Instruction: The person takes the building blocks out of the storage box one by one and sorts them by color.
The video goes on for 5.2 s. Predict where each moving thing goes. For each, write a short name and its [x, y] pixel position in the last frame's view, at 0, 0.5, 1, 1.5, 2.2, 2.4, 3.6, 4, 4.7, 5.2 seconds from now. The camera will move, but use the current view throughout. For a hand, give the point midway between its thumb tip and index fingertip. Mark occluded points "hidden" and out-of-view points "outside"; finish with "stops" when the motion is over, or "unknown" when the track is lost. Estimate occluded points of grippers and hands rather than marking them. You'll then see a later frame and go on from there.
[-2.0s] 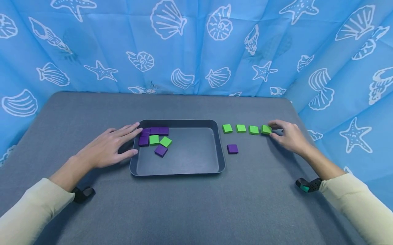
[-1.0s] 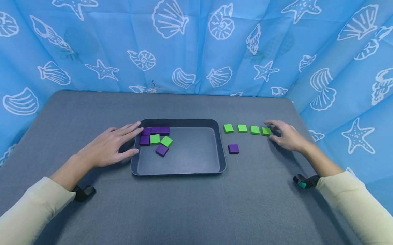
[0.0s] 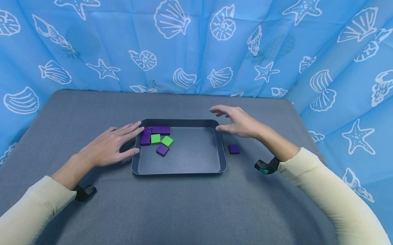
green square block: [167, 141] [167, 141] [167, 141] [168, 142] [179, 142] [187, 141] [257, 126] [273, 127] [279, 133] [279, 133]
right hand: [217, 120] [188, 130] [173, 138] [172, 139] [183, 139] [192, 138] [262, 125] [279, 126] [284, 133] [284, 133]

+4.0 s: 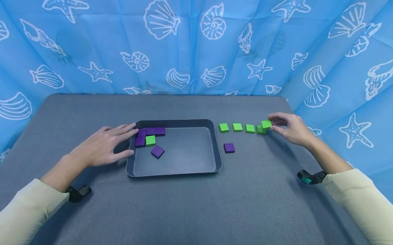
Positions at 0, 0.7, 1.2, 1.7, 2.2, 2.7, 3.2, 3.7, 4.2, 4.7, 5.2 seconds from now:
green square block: [266, 125] [272, 130] stops
right hand: [272, 124] [279, 130] [279, 131] [271, 125] [237, 117] [198, 126] [175, 144] [163, 151] [160, 152] [158, 153] [160, 149]

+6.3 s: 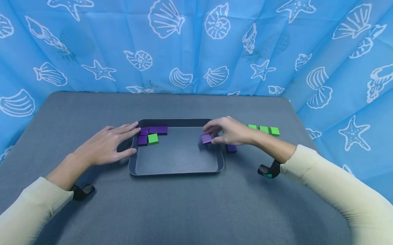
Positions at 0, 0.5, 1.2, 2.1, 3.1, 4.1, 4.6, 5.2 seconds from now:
purple square block: [207, 138] [235, 136] [245, 146] stops
purple square block: [163, 130] [163, 130] [163, 130] [163, 130] [163, 130] [161, 131] [162, 131] [182, 132]
right hand: [211, 137] [240, 136] [250, 147] [233, 129] [176, 130] [168, 130] [166, 130] [186, 130]

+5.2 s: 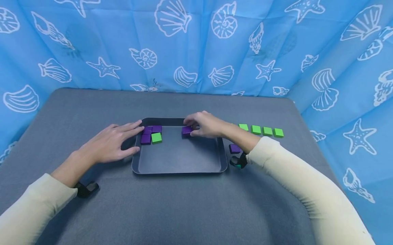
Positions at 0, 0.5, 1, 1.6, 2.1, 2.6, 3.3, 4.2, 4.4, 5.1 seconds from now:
purple square block: [187, 131] [212, 133] [241, 135] [259, 145] [261, 147] stops
right hand: [190, 129] [215, 132] [246, 134] [264, 144] [265, 147] [262, 147] [221, 129] [170, 137] [164, 138] [160, 139]

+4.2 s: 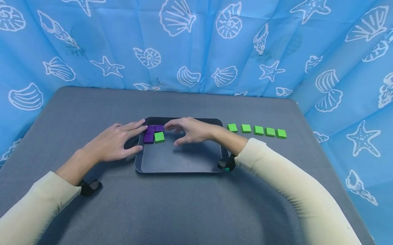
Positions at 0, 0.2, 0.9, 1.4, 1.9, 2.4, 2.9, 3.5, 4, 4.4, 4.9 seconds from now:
green square block: [159, 137] [159, 137] [158, 140] [159, 139] [171, 140] [205, 142] [239, 134] [279, 130] [295, 133] [296, 135] [293, 134]
right hand: [173, 136] [167, 137] [163, 139] [162, 139] [175, 140] [209, 141] [242, 133] [282, 129] [299, 132] [300, 133] [297, 131]

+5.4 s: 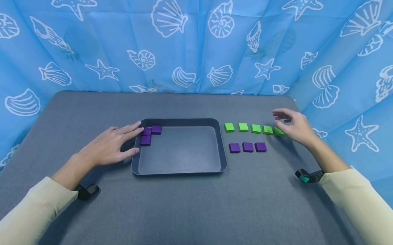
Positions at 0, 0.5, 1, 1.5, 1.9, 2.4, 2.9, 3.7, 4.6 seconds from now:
right hand: [278, 117] [239, 111] [201, 121] [182, 132] [172, 133] [165, 131] [164, 130] [163, 132] [160, 135]

